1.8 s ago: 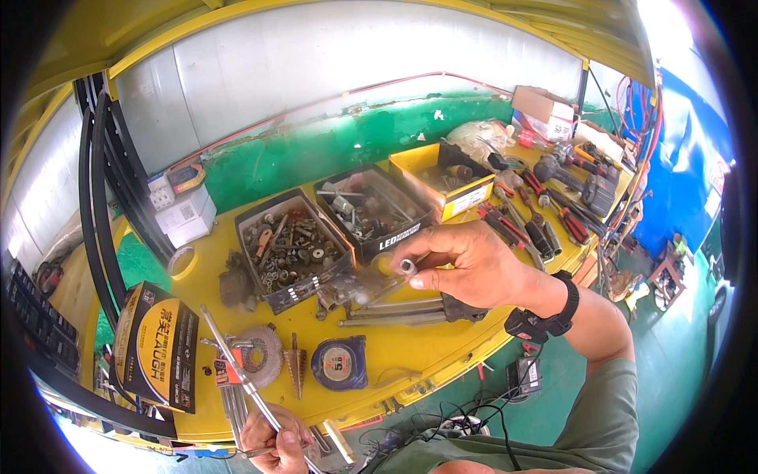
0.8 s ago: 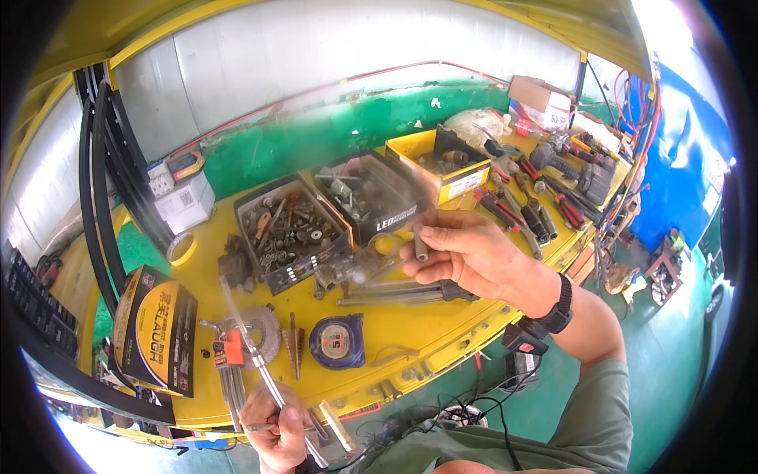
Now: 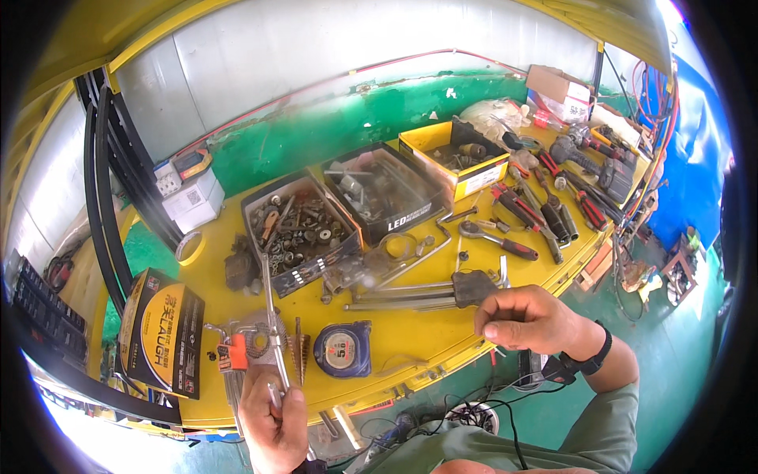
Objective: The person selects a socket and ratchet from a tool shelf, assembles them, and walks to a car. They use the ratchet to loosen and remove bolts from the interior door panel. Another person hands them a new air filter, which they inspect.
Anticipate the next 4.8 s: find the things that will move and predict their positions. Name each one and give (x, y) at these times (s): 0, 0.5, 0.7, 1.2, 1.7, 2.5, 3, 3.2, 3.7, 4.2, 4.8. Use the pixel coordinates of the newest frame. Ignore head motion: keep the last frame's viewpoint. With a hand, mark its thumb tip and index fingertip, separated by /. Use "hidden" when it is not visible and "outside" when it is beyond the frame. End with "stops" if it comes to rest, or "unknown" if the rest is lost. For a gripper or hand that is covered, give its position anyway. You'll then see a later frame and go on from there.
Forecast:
long chrome extension bar: (276, 337) (258, 315) (255, 311) (201, 318) (402, 472) outside hidden hidden hidden hidden hidden
deep chrome socket: (497, 347) (483, 350) hidden hidden hidden outside hidden hidden hidden hidden hidden
screwdriver with dark brown handle: (276, 397) (262, 363) (261, 359) (208, 362) outside hidden hidden hidden hidden hidden hidden
left hand: (294, 389)/(292, 386) (274, 364)/(266, 370) (272, 362)/(263, 354) (234, 360)/(240, 353) outside unknown
right hand: (487, 330)/(479, 333) (486, 345)/(476, 344) (485, 344)/(476, 343) (497, 357)/(490, 353) (474, 432)/(470, 428) outside unknown

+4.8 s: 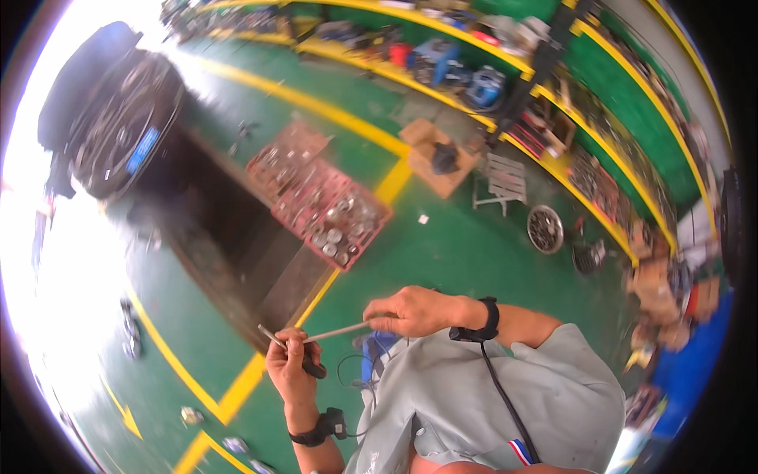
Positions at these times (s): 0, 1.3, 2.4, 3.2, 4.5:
long chrome extension bar: (332, 333) (629, 174) (627, 149) (622, 90) (659, 143)
deep chrome socket: hidden hidden (637, 139) (615, 52) (662, 126)
ratchet with red and black handle: (656, 91) (656, 91) (656, 91) (668, 109) (666, 163)
screwdriver with dark brown handle: (293, 352) (623, 154) hidden (625, 105) (661, 151)
left hand: (293, 336)/(301, 338) (628, 156)/(625, 164) (623, 155)/(621, 156) (630, 116)/(630, 112) (664, 148)/(660, 149)
right hand: (375, 326)/(372, 321) (636, 191)/(630, 194) (660, 105)/(661, 104) (670, 114)/(664, 114) (669, 156)/(659, 167)

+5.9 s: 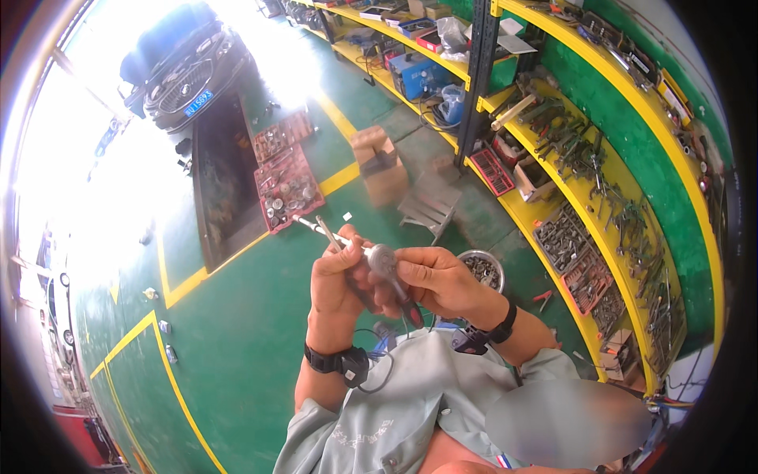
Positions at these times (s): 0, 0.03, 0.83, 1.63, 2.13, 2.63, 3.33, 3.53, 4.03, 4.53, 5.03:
long chrome extension bar: (339, 239) (334, 242) (279, 262) (277, 270) (281, 278) (281, 288) (291, 286) (289, 284) (307, 278) (302, 276) (330, 261)
deep chrome socket: (301, 220) (292, 224) (244, 238) (241, 240) (248, 273) (250, 297) (265, 297) (253, 299) (236, 293) (227, 280) (273, 258)
ratchet with red and black handle: (398, 288) (391, 290) (316, 316) (321, 324) (338, 285) (338, 278) (340, 273) (353, 269) (394, 306) (388, 295) (394, 306)
screwdriver with dark brown handle: (345, 261) (337, 261) (286, 281) (287, 290) (293, 295) (298, 304) (309, 306) (312, 303) (337, 291) (335, 290) (353, 285)
left hand: (351, 240)/(353, 243) (344, 244)/(346, 245) (290, 278)/(294, 270) (291, 288)/(294, 277) (295, 282)/(294, 283) (293, 277)/(297, 287) (294, 277)/(298, 276) (306, 271)/(304, 276) (350, 264)/(340, 267) (350, 265)/(340, 269) (364, 259)/(360, 266)
right hand: (402, 263)/(371, 274) (394, 267)/(365, 277) (327, 297)/(314, 304) (337, 312)/(324, 311) (336, 296)/(337, 275) (328, 290)/(330, 265) (332, 288)/(340, 270) (348, 284)/(358, 266) (387, 280)/(377, 250) (389, 290)/(376, 254) (399, 288)/(386, 255)

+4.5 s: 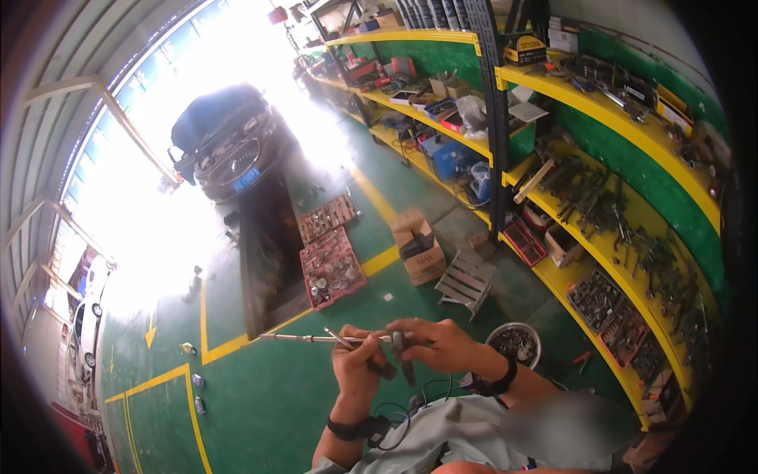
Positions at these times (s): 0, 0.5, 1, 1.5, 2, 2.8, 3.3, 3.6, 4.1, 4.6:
long chrome extension bar: (332, 340) (356, 330) (337, 333) (341, 333) (357, 324) (346, 345) (340, 353) (341, 358) (327, 365) (252, 380)
deep chrome socket: (269, 337) (308, 324) (266, 325) (262, 313) (268, 304) (254, 338) (250, 345) (252, 353) (257, 364) (213, 376)
ratchet with red and black handle: (404, 358) (408, 367) (409, 353) (425, 375) (438, 365) (435, 376) (420, 355) (425, 379) (401, 362) (313, 405)
screwdriver with dark brown handle: (359, 353) (375, 350) (367, 346) (373, 340) (334, 361) (333, 362) (327, 371) (329, 374) (314, 385) (247, 386)
left hand: (372, 333)/(365, 336) (384, 329)/(382, 334) (388, 330)/(379, 334) (403, 340)/(392, 339) (334, 340)/(340, 321) (321, 341)/(336, 341) (308, 346)/(323, 345) (319, 354)/(334, 350) (304, 361)/(321, 361) (245, 379)/(256, 377)
right hand: (404, 354)/(393, 323) (412, 352)/(401, 325) (410, 347)/(405, 327) (416, 337)/(408, 349) (432, 329)/(424, 335) (423, 338)/(414, 348) (401, 358)/(401, 345) (410, 342)/(406, 358) (377, 364)/(378, 362) (300, 372)/(305, 385)

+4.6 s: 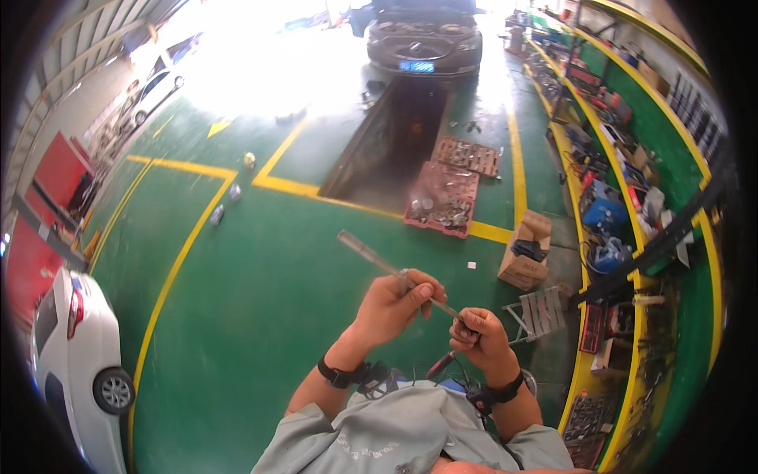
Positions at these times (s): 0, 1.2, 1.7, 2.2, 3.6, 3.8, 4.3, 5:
long chrome extension bar: (409, 282) (224, 175) (223, 151) (227, 125) (266, 61) (272, 54) (288, 42) (297, 34)
deep chrome socket: (351, 241) (188, 175) (200, 145) (218, 122) hidden hidden hidden hidden
ratchet with red and black handle: (451, 353) (262, 179) (242, 151) hidden (280, 66) (287, 60) (300, 40) (311, 28)
screwdriver with dark brown handle: (413, 292) (203, 187) (210, 157) (220, 127) (254, 58) (258, 50) (276, 47) (288, 39)
left hand: (425, 284)/(436, 289) (192, 174)/(200, 175) (205, 148)/(210, 148) (222, 118)/(226, 121) (253, 54)/(256, 55) (256, 47)/(258, 49) (275, 44)/(277, 44) (284, 37)/(286, 38)
right hand: (470, 311)/(460, 326) (255, 165)/(256, 175) (237, 149)/(239, 155) (233, 128)/(233, 135) (281, 62)/(283, 66) (289, 58)/(286, 63) (298, 41)/(297, 40) (307, 30)/(305, 30)

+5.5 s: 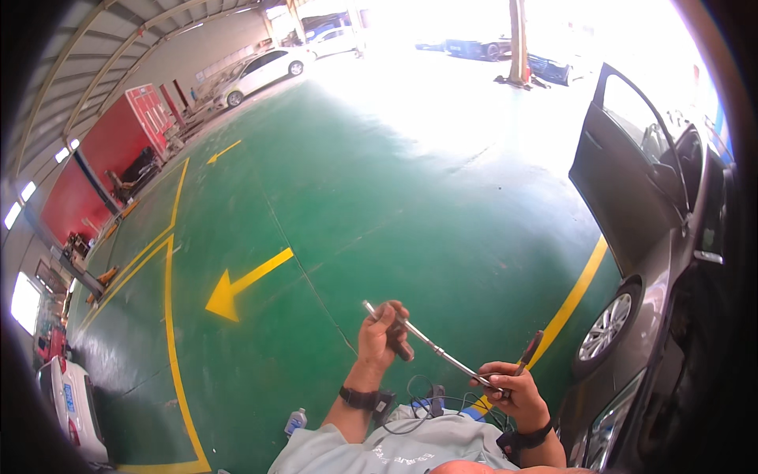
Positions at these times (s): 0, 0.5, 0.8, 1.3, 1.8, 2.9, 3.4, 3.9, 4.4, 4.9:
long chrome extension bar: (439, 352) (484, 197) (487, 151) (481, 121) (494, 100) (530, 74) (566, 81) (599, 89) (616, 105) (635, 126)
deep chrome socket: (371, 309) (443, 173) (456, 134) hidden hidden hidden (566, 73) (604, 84) (629, 106) (649, 131)
ratchet with red and black handle: (523, 360) (548, 211) (540, 167) (504, 137) (523, 107) (548, 81) (568, 86) (595, 93) (606, 103) (621, 116)
screwdriver with dark brown handle: (391, 335) (446, 192) (455, 144) (461, 118) (476, 95) (522, 73) (563, 83) (594, 86) (611, 101) (630, 123)
left hand: (388, 306)/(397, 305) (436, 170)/(444, 171) (446, 127)/(450, 128) (460, 106)/(464, 111) (474, 86)/(478, 90) (523, 68)/(525, 69) (568, 80)/(571, 84) (597, 85)/(602, 91) (618, 105)/(616, 106) (639, 129)/(636, 131)
right hand: (493, 378)/(482, 372) (522, 224)/(521, 223) (519, 174)/(517, 171) (501, 134)/(497, 128) (510, 108)/(509, 107) (538, 78)/(536, 79) (564, 85)/(566, 84) (592, 91)/(595, 94) (607, 101)/(611, 106) (622, 115)/(628, 121)

